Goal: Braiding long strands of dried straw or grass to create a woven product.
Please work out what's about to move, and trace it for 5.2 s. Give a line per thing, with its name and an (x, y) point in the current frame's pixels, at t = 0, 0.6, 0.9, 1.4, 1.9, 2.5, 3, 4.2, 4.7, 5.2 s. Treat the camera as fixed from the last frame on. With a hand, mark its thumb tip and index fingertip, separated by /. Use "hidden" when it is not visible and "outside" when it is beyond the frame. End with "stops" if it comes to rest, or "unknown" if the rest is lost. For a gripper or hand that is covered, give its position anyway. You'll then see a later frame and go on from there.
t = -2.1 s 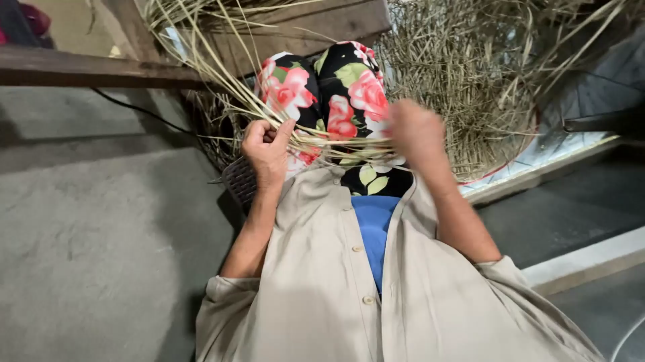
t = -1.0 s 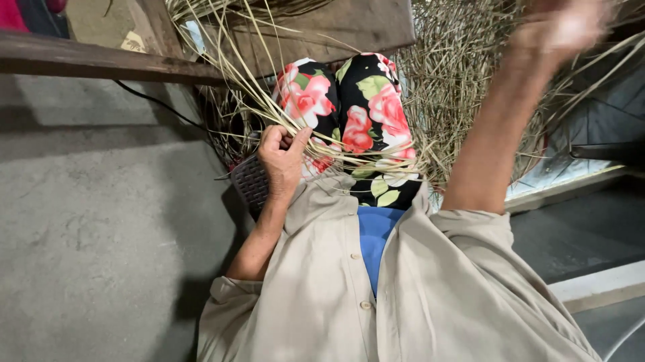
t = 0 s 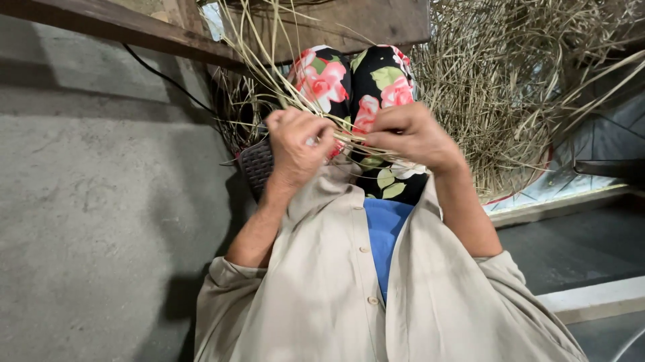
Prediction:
long dried straw strand: (349, 136) (343, 116) (320, 153) (333, 117) (371, 122) hidden hidden hidden hidden hidden
left hand: (334, 128)/(334, 129) (282, 121)/(267, 102) (333, 138)/(345, 129) (212, 61)/(214, 65) (236, 69)/(236, 72) (300, 101)/(278, 83) (335, 114)/(334, 106) (311, 128)/(311, 123) (309, 130)/(308, 128) (308, 130)/(307, 130)
right hand: (369, 142)/(372, 145) (414, 123)/(411, 116) (348, 179)/(342, 175) (459, 161)/(454, 157) (547, 174)/(541, 176) (367, 112)/(353, 106) (345, 119)/(344, 119) (321, 150)/(317, 136) (325, 120)/(325, 113) unknown

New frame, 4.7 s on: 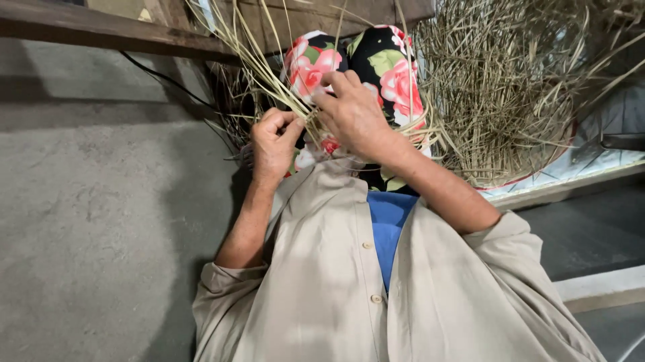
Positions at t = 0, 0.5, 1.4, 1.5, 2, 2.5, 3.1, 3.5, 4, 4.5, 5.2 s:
partly braided bunch of straw: (310, 118) (312, 119) (299, 114) (298, 114) (304, 121) (314, 117) (316, 118) (313, 118) (310, 114) (312, 113) (319, 117)

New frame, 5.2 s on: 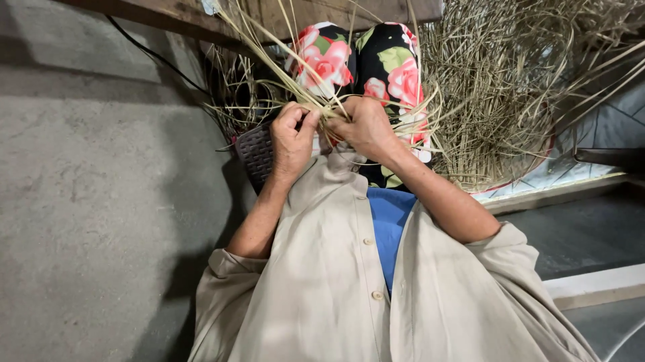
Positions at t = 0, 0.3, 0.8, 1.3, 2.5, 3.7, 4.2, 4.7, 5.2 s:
left hand: (317, 112)/(316, 119) (319, 111)/(317, 117) (316, 111)/(315, 120) (321, 119)/(315, 121) (322, 106)/(321, 107) (322, 116)/(324, 106) (323, 108)/(323, 111) stops
right hand: (333, 127)/(334, 124) (330, 123)/(330, 117) (330, 108)/(321, 102) (324, 115)/(312, 99) (329, 120)/(334, 113) (328, 105)/(332, 103) (339, 119)/(341, 124) (320, 173)/(340, 141) (317, 136)/(340, 109)

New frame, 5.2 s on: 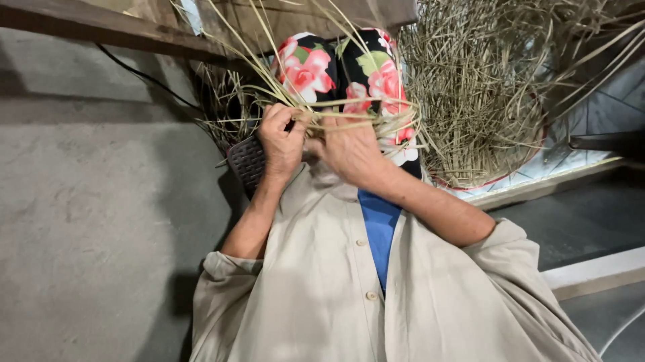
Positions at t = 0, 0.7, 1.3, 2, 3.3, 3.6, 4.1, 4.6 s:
partly braided bunch of straw: (312, 118) (317, 126) (309, 123) (322, 119) (308, 100) (311, 95) (309, 102) (314, 102)
long dried straw strand: hidden hidden hidden hidden hidden (341, 98) (335, 105) (318, 83)
left hand: (312, 115)/(306, 116) (218, 0)/(221, 22) (291, 117)/(291, 115) (308, 102)/(298, 115) (304, 96)/(288, 102) (332, 116)/(335, 100) (304, 114)/(304, 118) (188, 101)/(185, 96)
right hand: (305, 140)/(325, 112) (333, 141)/(335, 142) (329, 139)/(327, 136) (415, 72)/(416, 79) unknown

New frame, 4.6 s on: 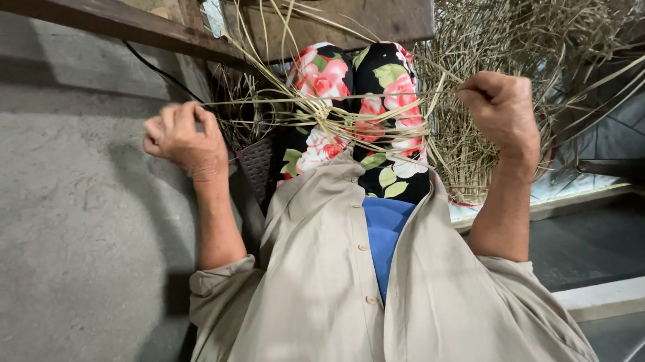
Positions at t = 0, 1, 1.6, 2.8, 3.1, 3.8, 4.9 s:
long dried straw strand: (328, 98) (343, 96) (311, 131) (332, 118) (343, 120) hidden hidden
left hand: (201, 110)/(198, 105) (230, 138)/(234, 136) (300, 142)/(304, 152) (227, 63)/(224, 63) (211, 63)/(206, 61) (331, 118)/(331, 105) (305, 116)/(305, 114)
right hand: (458, 94)/(454, 90) (452, 56)/(446, 55) (344, 134)/(333, 115) (448, 169)/(444, 167) (483, 162)/(480, 165) (345, 119)/(343, 117) (339, 121)/(338, 112)

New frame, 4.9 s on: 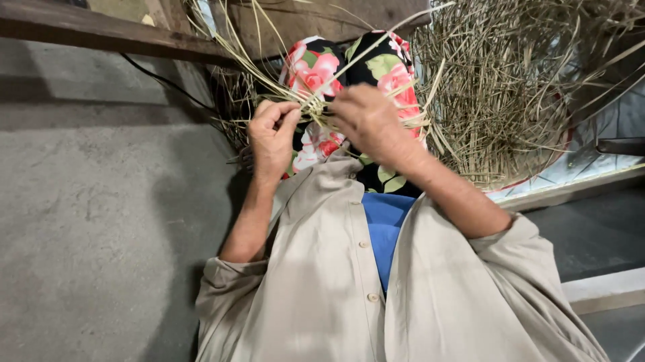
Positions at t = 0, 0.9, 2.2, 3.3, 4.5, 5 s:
partly braided bunch of straw: (314, 109) (313, 118) (308, 119) (301, 116) (303, 118) (308, 122)
left hand: (299, 112)/(299, 110) (308, 123)/(305, 123) (302, 123)/(300, 123) (303, 127)/(307, 127) (306, 125)/(307, 126) (317, 130)/(307, 133)
right hand: (333, 115)/(332, 106) (316, 131)/(323, 127) (316, 130)/(316, 101) (301, 118)/(295, 118) (311, 131)/(314, 128) (297, 127)/(309, 121)

